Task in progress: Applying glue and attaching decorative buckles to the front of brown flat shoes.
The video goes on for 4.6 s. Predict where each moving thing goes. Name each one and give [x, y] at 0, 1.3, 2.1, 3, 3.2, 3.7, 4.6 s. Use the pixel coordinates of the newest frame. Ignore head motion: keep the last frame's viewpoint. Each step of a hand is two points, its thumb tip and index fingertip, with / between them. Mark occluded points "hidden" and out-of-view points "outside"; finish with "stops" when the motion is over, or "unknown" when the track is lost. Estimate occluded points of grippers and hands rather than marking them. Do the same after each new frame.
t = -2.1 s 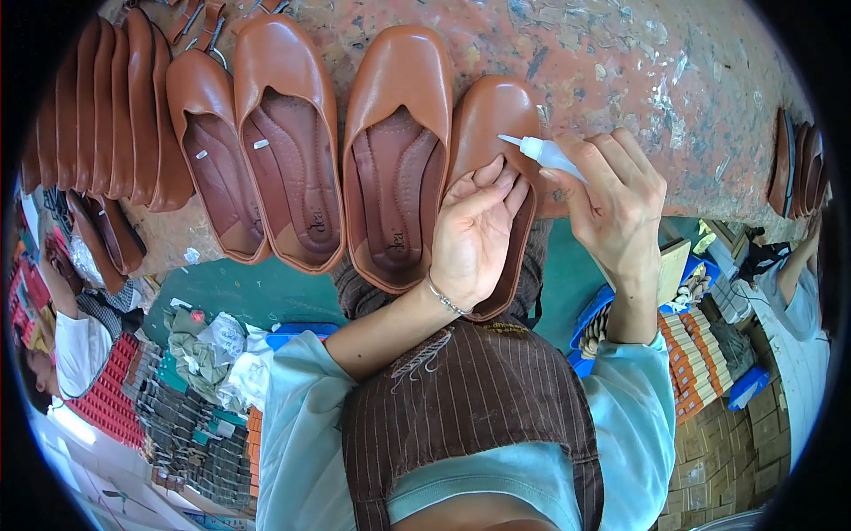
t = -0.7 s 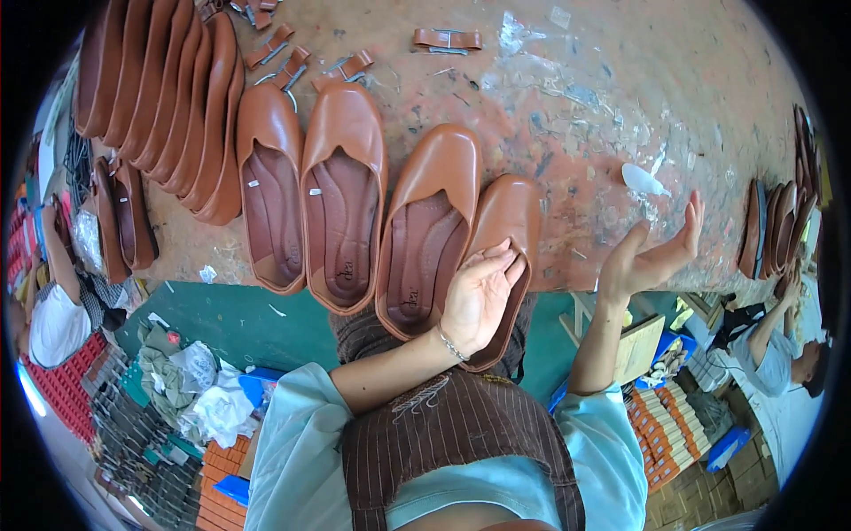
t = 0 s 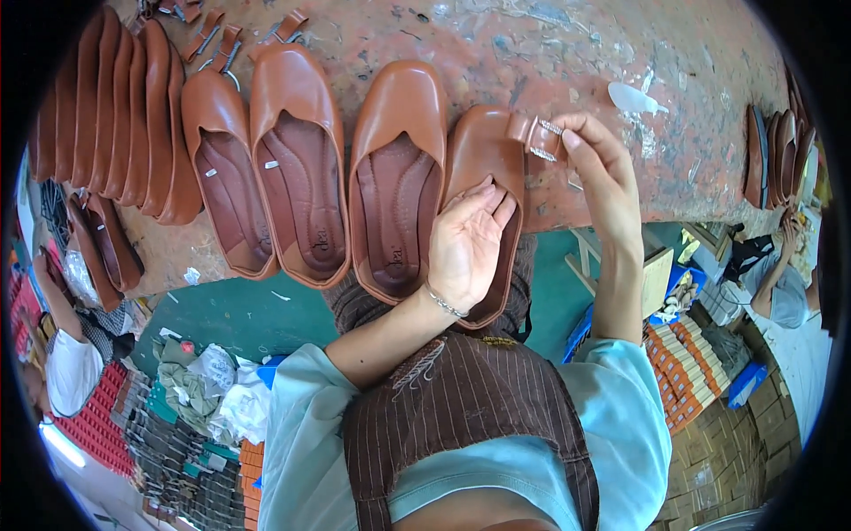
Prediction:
small white glue bottle: [632, 98] [632, 98] [627, 95] [494, 201] [492, 199] [485, 201] [499, 205]
brown flat shoe: [484, 186] [253, 372] [102, 217] stops
brown flat shoe: [396, 182] [396, 182] [406, 164] [436, 227] stops
left hand: [484, 190]/[484, 184] [176, 395]/[194, 348] [420, 172]/[414, 131] [457, 236]/[435, 240] [459, 234]/[439, 237] [462, 229]/[445, 227] [461, 230]/[446, 223]
right hand: [570, 125]/[550, 119] [551, 189]/[547, 169] [616, 108]/[643, 103] [504, 210]/[504, 184] [505, 209]/[505, 185] [505, 213]/[502, 192] [517, 217]/[521, 208]

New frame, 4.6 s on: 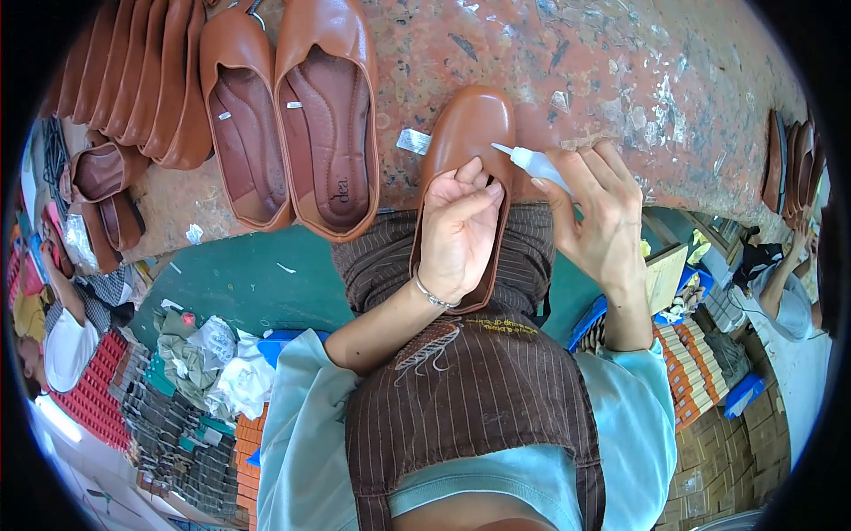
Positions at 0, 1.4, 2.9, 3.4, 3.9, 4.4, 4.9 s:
small white glue bottle: [536, 163] [658, 108] [658, 108] [658, 108] [646, 104] [507, 154] [469, 154]
brown flat shoe: [464, 186] [444, 171] [171, 288] [74, 193] stops
brown flat shoe: [327, 117] [327, 117] [327, 117] [427, 128] [431, 100] [417, 191] [404, 194]
brown strap with rhinestone buckle: hidden [484, 103] hidden [56, 151] stops
left hand: [492, 189]/[477, 181] [454, 170]/[433, 174] [149, 355]/[110, 310] [212, 169]/[193, 113] [415, 64]/[409, 51] [430, 192]/[407, 185] [442, 189]/[430, 140]
right hand: [551, 181]/[558, 170] [515, 101]/[500, 100] [448, 121]/[456, 98] [487, 158]/[499, 103] [632, 108]/[659, 98] [504, 168]/[509, 139] [480, 167]/[485, 142]

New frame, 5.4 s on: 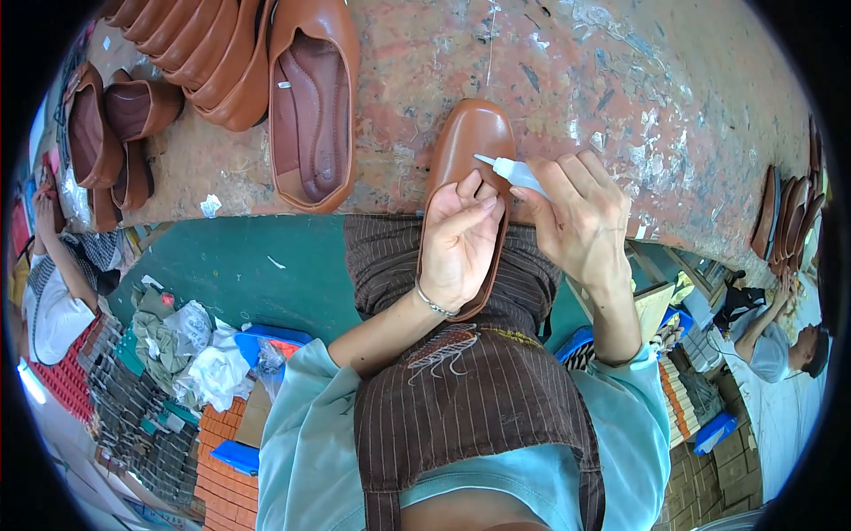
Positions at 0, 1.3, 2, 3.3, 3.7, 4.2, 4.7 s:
small white glue bottle: [519, 174] [658, 131] stops
brown strap with rhinestone buckle: outside outside [511, 156] [482, 153] [483, 150] [507, 129] [486, 150]
left hand: [491, 201]/[483, 172] [489, 205]/[467, 209] [476, 191]/[481, 172] [462, 143]/[484, 135] [412, 146]/[481, 133] [423, 149]/[481, 134] [417, 151]/[483, 131]
right hand: [525, 189]/[539, 176] [492, 27]/outside [531, 155]/[526, 141] [499, 156]/[518, 143] [492, 169]/[499, 135] [518, 137]/[514, 122] [504, 167]/[497, 141]

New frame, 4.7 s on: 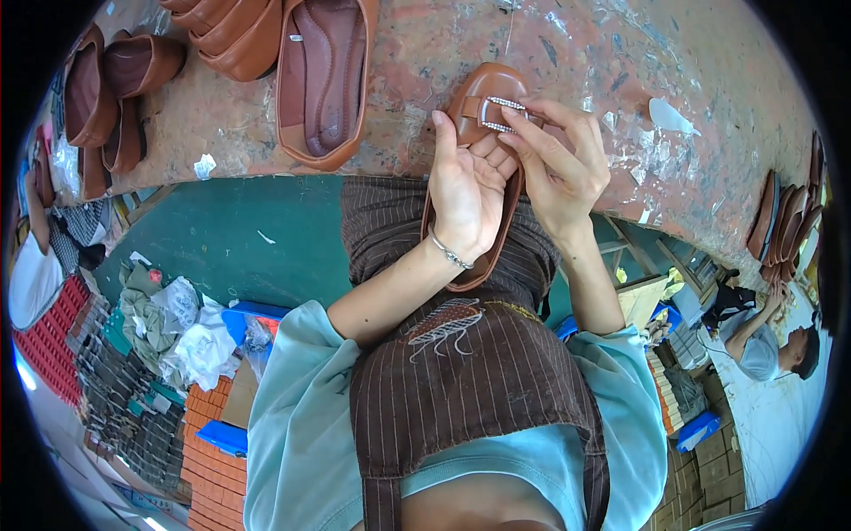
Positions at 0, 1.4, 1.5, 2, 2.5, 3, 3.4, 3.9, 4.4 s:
small white glue bottle: [669, 115] [669, 115] [669, 115] [669, 115] [669, 115] [669, 115] [653, 129] [525, 153] [515, 147]
brown flat shoe: [476, 170] [470, 166] [469, 167] [433, 189] [68, 129] [68, 145] stops
brown flat shoe: [326, 69] [326, 69] [326, 69] [326, 69] [356, 56] [467, 104] [485, 119] [465, 167] [460, 170]
brown strap with rhinestone buckle: [500, 114] [503, 118] [506, 121] [424, 198] hidden hidden hidden hidden hidden
left hand: [427, 113]/[494, 99] [493, 107]/[505, 99] [475, 105]/[502, 100] [385, 208]/[410, 157] unknown
right hand: [515, 135]/[512, 107] [517, 124]/[549, 85] [550, 132]/[566, 94] [567, 148]/[555, 130] [401, 89]/[418, 48] [643, 148]/[678, 149] [631, 127]/[637, 119] [528, 168]/[536, 141] [523, 161]/[531, 139]

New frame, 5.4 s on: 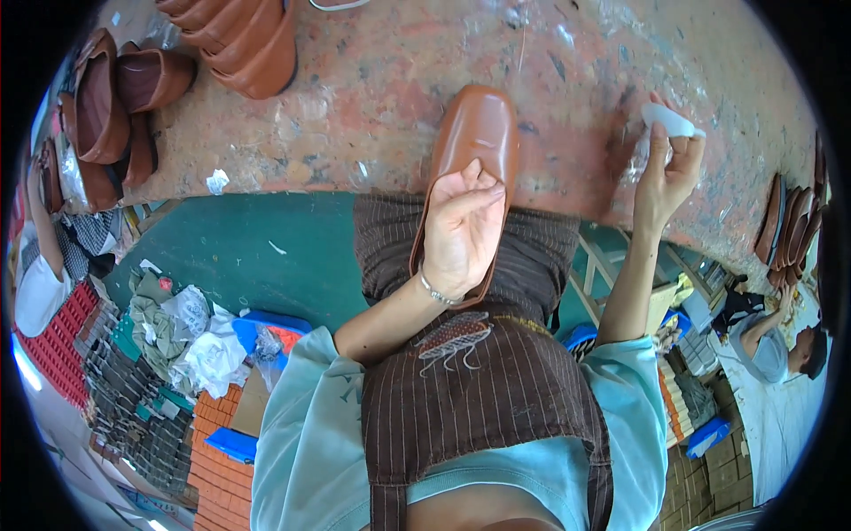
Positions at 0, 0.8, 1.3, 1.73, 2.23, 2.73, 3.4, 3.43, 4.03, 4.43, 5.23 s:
brown flat shoe: [468, 186] [447, 180] [440, 181] [441, 179] [443, 182] [439, 186] [77, 76] [81, 82] [73, 116] [63, 141] [63, 141]
brown strap with rhinestone buckle: hidden outside [452, 140] [446, 131] [448, 131] [447, 141] [190, 71] [180, 71] hidden hidden hidden
brown flat shoe: hidden hidden hidden hidden hidden hidden hidden hidden hidden [498, 66] [621, 100]
brown flat shoe: hidden hidden hidden hidden hidden hidden hidden hidden hidden [426, 70] [517, 92]
brown flat shoe: outside outside outside outside outside outside outside outside hidden [410, 69] [467, 104]
brown flat shoe: outside outside outside outside outside outside outside outside hidden outside [427, 116]
left hand: [487, 192]/[473, 182] [458, 177]/[442, 170] [452, 172]/[447, 148] [456, 169]/[457, 128] [455, 172]/[455, 124] [439, 138]/[452, 123] unknown
right hand: [657, 127]/[666, 116] outside [472, 127]/[463, 120] [462, 124]/[471, 126] [465, 122]/[473, 124] [468, 142]/[486, 132] unknown

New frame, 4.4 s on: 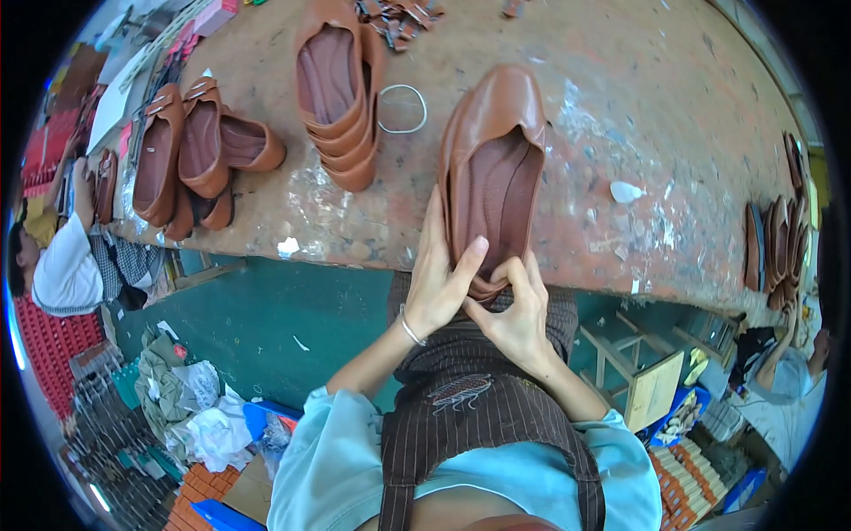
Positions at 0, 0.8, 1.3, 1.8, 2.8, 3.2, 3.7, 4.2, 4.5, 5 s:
small white glue bottle: [625, 192] [625, 192] [625, 192] [625, 192] [625, 192] [626, 196] [641, 200] [625, 188] stops
brown flat shoe: [500, 173] [568, 179] [505, 195] [628, 205] [583, 230] [584, 220] [587, 211] stops
brown flat shoe: [459, 179] [514, 190] [479, 238] [575, 218] [521, 219] stops
brown flat shoe: [448, 179] [486, 201] [455, 243] [468, 214] stops
brown flat shoe: [384, 106] [463, 213] [415, 218] [411, 209] stops
left hand: [478, 237]/[441, 187] [417, 221]/[402, 186] [388, 234]/[383, 202] [457, 251]/[435, 198] [549, 278]/[547, 228] [599, 243]/[588, 225] [595, 210]/[591, 199] [604, 208]/[603, 198] stops
right hand: [467, 296]/[500, 283] [548, 246]/[555, 205] [518, 255]/[519, 232] [621, 245]/[627, 220] [590, 257]/[590, 253] [614, 219]/[628, 195] [630, 216]/[638, 203] [621, 211]/[626, 192] stops

